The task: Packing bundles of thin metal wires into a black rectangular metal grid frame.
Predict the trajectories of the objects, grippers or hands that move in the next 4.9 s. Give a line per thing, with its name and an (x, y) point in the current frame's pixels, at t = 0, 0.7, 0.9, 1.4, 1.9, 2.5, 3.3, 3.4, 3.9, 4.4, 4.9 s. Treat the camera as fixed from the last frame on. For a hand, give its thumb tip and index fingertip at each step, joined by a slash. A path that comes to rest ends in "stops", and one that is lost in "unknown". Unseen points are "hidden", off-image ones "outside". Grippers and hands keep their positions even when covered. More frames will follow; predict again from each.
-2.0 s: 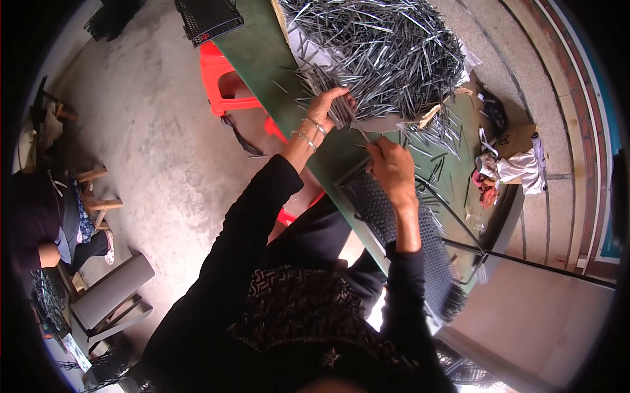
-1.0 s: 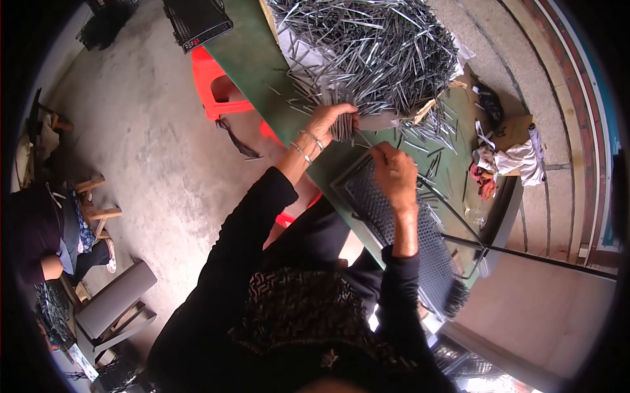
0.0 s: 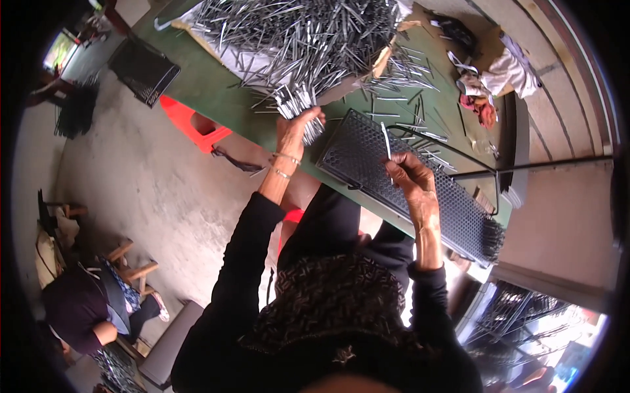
bundle of thin metal wires: (301, 111) (423, 222) (433, 239) (436, 242) (441, 237) (445, 241) (449, 245) (450, 245) (453, 242) stops
left hand: (316, 108)/(316, 106) (433, 233)/(434, 227) (441, 253)/(443, 248) (443, 254)/(442, 254) (452, 247)/(451, 250) (455, 252)/(454, 251) (460, 259)/(456, 254) (461, 258)/(457, 254) (462, 255)/(459, 251) (462, 251)/(459, 252) (462, 249)/(458, 251)
right hand: (389, 164)/(386, 164) (440, 243)/(436, 248) (446, 247)/(442, 251) (458, 247)/(454, 251) (495, 254)/(494, 253) (503, 227)/(504, 226) (503, 218)/(502, 216) (503, 218)/(502, 216) (497, 216)/(496, 211) (496, 218)/(496, 210) (492, 218)/(493, 213)

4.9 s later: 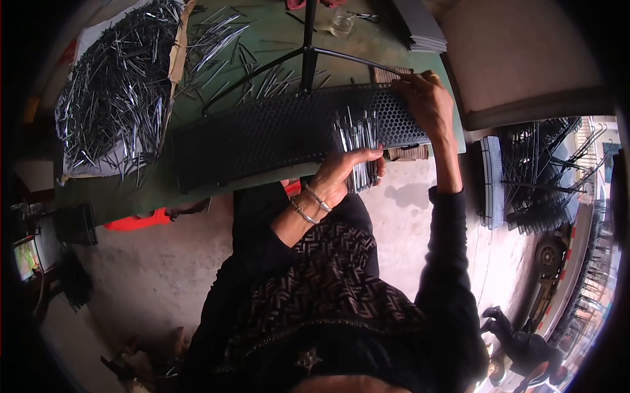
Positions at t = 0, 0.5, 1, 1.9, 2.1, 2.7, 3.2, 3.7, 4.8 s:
bundle of thin metal wires: (357, 147) (359, 152) (353, 152) (357, 154) (359, 153) (362, 159) (357, 154) (361, 157) (361, 160)
right hand: (401, 85)/(401, 79) (386, 136)/(384, 137) (404, 129)/(398, 129) (413, 91)/(413, 85) (412, 88)/(410, 84) (391, 140)/(387, 142) (437, 107)/(435, 102) (428, 101)/(426, 97) (403, 90)/(405, 79)

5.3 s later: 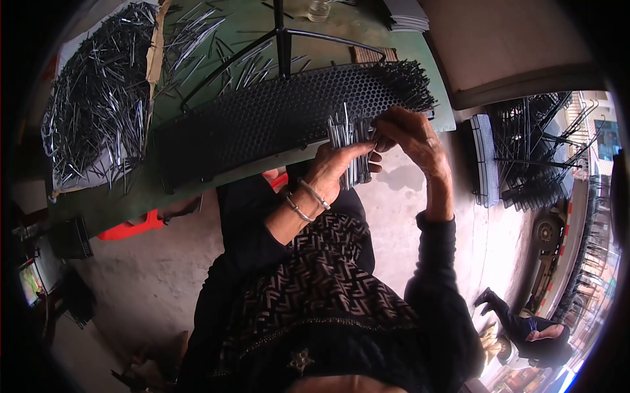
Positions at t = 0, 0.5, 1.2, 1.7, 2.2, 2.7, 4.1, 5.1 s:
bundle of thin metal wires: (350, 143) (350, 142) (351, 142) (351, 148) (351, 145) (353, 149) (356, 149) (359, 155)
left hand: (372, 146)/(376, 142) (368, 137)/(372, 139) (370, 141)/(372, 138) (370, 147)/(374, 144) (369, 143)/(371, 145) (372, 147)/(374, 147) (376, 148)/(379, 148) (376, 158)/(377, 158)
right hand: (382, 126)/(379, 126) (426, 86)/(423, 81) (392, 101)/(390, 89) (395, 125)/(391, 125) (430, 89)/(428, 83) (413, 91)/(413, 82) (436, 105)/(435, 100) (386, 141)/(383, 136)

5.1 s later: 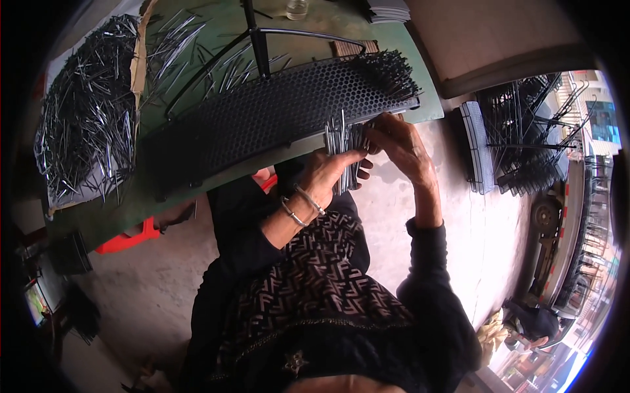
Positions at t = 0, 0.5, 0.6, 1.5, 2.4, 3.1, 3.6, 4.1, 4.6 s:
bundle of thin metal wires: (345, 149) (342, 147) (342, 147) (339, 146) (326, 139) (321, 134) (326, 137) stops
left hand: (363, 151)/(364, 151) (362, 144)/(367, 143) (358, 143)/(366, 145) (357, 143)/(361, 144) (345, 131)/(351, 131) (338, 126)/(345, 127) (344, 132)/(348, 131) (347, 129)/(356, 129) (348, 133)/(355, 136)
right hand: (372, 133)/(369, 128) (431, 96)/(430, 95) (427, 95)/(426, 92) (402, 98)/(408, 88) (379, 54)/(382, 50) (364, 61)/(366, 55) (355, 112)/(352, 114) (395, 58)/(394, 57) (393, 57)/(392, 55)

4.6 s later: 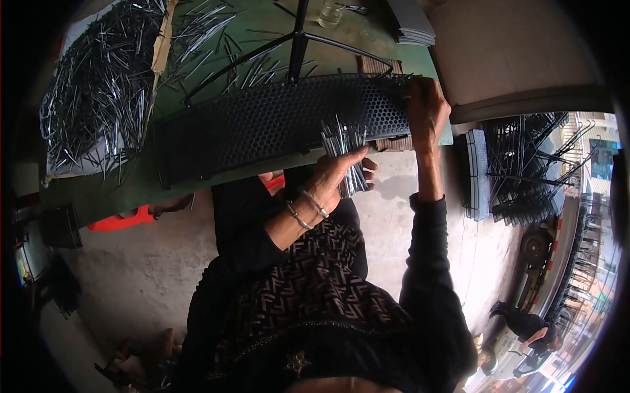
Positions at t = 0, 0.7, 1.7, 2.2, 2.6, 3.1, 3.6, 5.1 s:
small bunch of metal wires: hidden hidden hidden hidden hidden (374, 150) (387, 141) hidden
right hand: (417, 82)/(416, 79) (391, 97)/(393, 93) (424, 93)/(421, 92) (412, 92)/(416, 88) (408, 92)/(411, 88) (380, 141)/(377, 141) (415, 128)/(411, 123) (418, 101)/(418, 96)

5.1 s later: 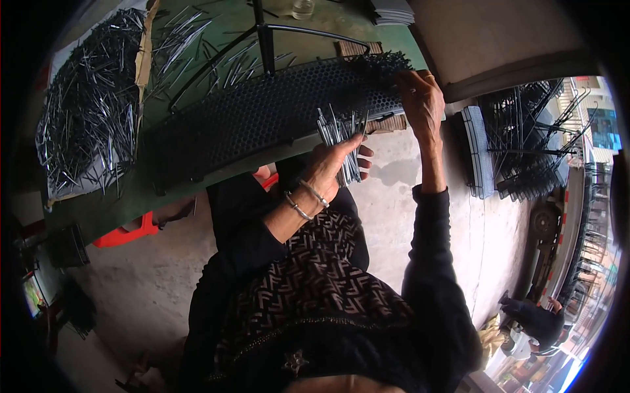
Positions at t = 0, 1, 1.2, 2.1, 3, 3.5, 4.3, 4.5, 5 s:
small bunch of metal wires: hidden (368, 137) (397, 115) hidden hidden hidden hidden hidden hidden
right hand: (400, 78)/(400, 73) (377, 126)/(375, 127) (420, 107)/(417, 106) (390, 106)/(388, 105) (413, 100)/(413, 98) (369, 120)/(366, 121) (395, 62)/(393, 59) (385, 52)/(385, 48) (384, 49)/(383, 46)

